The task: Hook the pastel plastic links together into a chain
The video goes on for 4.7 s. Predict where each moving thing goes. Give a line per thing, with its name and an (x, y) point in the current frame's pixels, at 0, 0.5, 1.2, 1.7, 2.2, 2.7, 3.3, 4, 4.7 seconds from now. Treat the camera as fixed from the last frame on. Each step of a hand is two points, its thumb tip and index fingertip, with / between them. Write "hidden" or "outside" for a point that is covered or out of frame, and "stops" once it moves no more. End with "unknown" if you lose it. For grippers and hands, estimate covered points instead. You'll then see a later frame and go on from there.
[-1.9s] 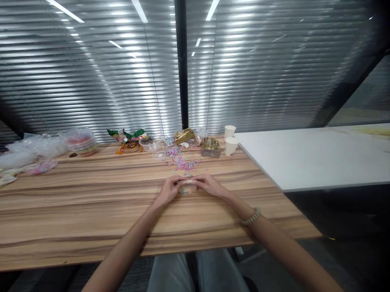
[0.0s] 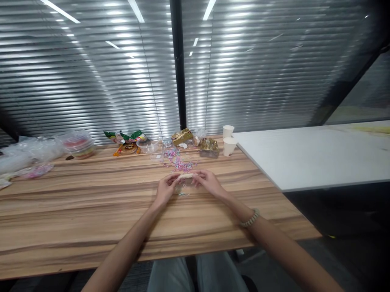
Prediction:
cream folded strip: (186, 175) (185, 177) (184, 178) (184, 176) (186, 176) (186, 181) (168, 177) (156, 169) (157, 169)
left hand: (182, 178)/(181, 175) (180, 178)/(179, 175) (179, 178)/(178, 175) (179, 177)/(178, 172) (181, 178)/(179, 174) (183, 180)/(181, 174) (165, 171)/(162, 166) (162, 167)/(158, 165) (158, 171)/(156, 166)
right hand: (193, 175)/(191, 174) (192, 177)/(191, 177) (192, 179)/(190, 181) (192, 178)/(190, 177) (195, 174)/(192, 171) (193, 177)/(190, 176) (250, 156)/(249, 154) (277, 156)/(277, 153) unknown

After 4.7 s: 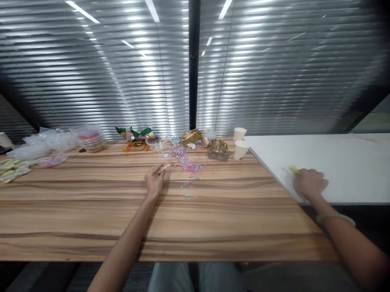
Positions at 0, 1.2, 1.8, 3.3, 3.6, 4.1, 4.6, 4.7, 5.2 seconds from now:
cream folded strip: (165, 168) (64, 183) (64, 183) hidden hidden hidden hidden hidden hidden
yellow folded strip: hidden (204, 168) (193, 179) (199, 170) (197, 172) (197, 183) (200, 179) stops
left hand: (166, 169)/(164, 164) (163, 166)/(160, 163) (190, 182)/(189, 179) (179, 175)/(180, 171) (180, 178)/(179, 178) (188, 181)/(187, 184) (194, 186)/(194, 190) (194, 187)/(194, 193) (187, 179)/(189, 177)

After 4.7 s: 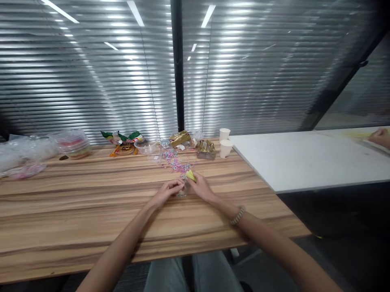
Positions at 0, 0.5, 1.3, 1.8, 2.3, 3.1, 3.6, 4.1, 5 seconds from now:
yellow folded strip: (190, 175) (187, 175) (182, 186) (182, 181) (185, 175) (182, 182) (182, 183) (188, 178) (193, 174)
left hand: (183, 186)/(183, 191) (176, 179)/(179, 177) (181, 185)/(181, 185) (183, 184)/(183, 189) (182, 181)/(184, 186) (180, 178)/(183, 180) (169, 171)/(173, 168) (185, 187)/(184, 186) (178, 181)/(178, 182)
right hand: (186, 179)/(187, 180) (184, 178)/(182, 182) (183, 188)/(182, 190) (186, 182)/(185, 187) (187, 175)/(186, 183) (187, 185)/(184, 184) (186, 184)/(180, 185) (187, 178)/(186, 181) (187, 176)/(188, 177)

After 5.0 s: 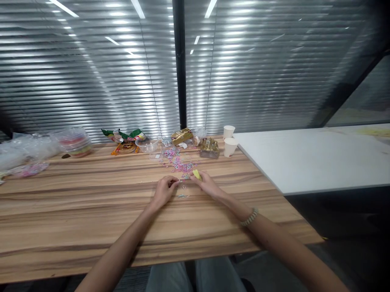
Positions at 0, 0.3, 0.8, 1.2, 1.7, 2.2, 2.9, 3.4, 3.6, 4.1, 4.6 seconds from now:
yellow folded strip: (196, 174) (192, 179) (194, 178) (194, 178) (195, 175) (190, 173) (186, 180) (188, 174) (183, 188) (187, 177) (187, 181)
left hand: (180, 182)/(180, 183) (184, 184)/(186, 184) (184, 183)/(185, 183) (186, 184)/(187, 182) (181, 179)/(184, 182) (180, 179)/(179, 173) (185, 183)/(187, 182) (186, 184)/(187, 193) (182, 180)/(184, 185) (184, 182)/(186, 189) (185, 182)/(188, 181)
right hand: (190, 177)/(190, 177) (186, 184)/(185, 181) (187, 182)/(189, 183) (186, 182)/(189, 183) (187, 178)/(190, 181) (191, 175)/(191, 183) (188, 180)/(188, 187) (191, 174)/(194, 185) (187, 188)/(185, 192) (189, 179)/(189, 188) (190, 182)/(189, 185)

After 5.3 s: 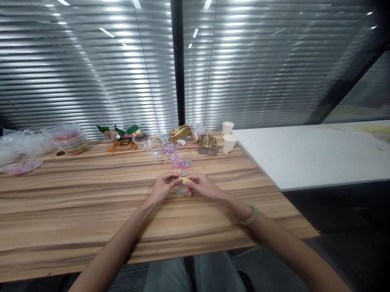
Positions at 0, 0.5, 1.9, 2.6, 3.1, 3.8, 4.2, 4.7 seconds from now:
right hand: (185, 183)/(181, 185) (189, 177)/(187, 175) (187, 178)/(184, 173) (186, 177)/(183, 174) (188, 178)/(185, 176) (188, 176)/(187, 175) (186, 179)/(184, 183) (187, 180)/(190, 187)

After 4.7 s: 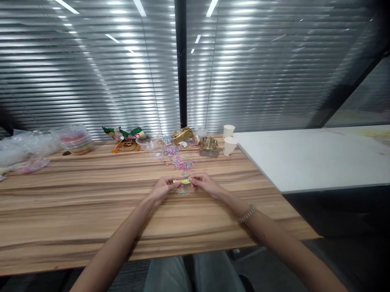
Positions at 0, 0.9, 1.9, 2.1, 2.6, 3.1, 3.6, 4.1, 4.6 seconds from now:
left hand: (181, 184)/(184, 181) (176, 176)/(178, 174) (177, 177)/(177, 172) (178, 179)/(177, 172) (178, 179)/(177, 171) (177, 178)/(176, 171) (180, 178)/(180, 172) (181, 180)/(180, 174) (183, 181)/(181, 176)
right hand: (188, 180)/(191, 187) (191, 172)/(192, 181) (191, 175)/(187, 174) (190, 175)/(187, 174) (189, 178)/(187, 174) (188, 178)/(186, 174) (189, 177)/(187, 175) (189, 178)/(189, 177) (190, 177)/(189, 179)

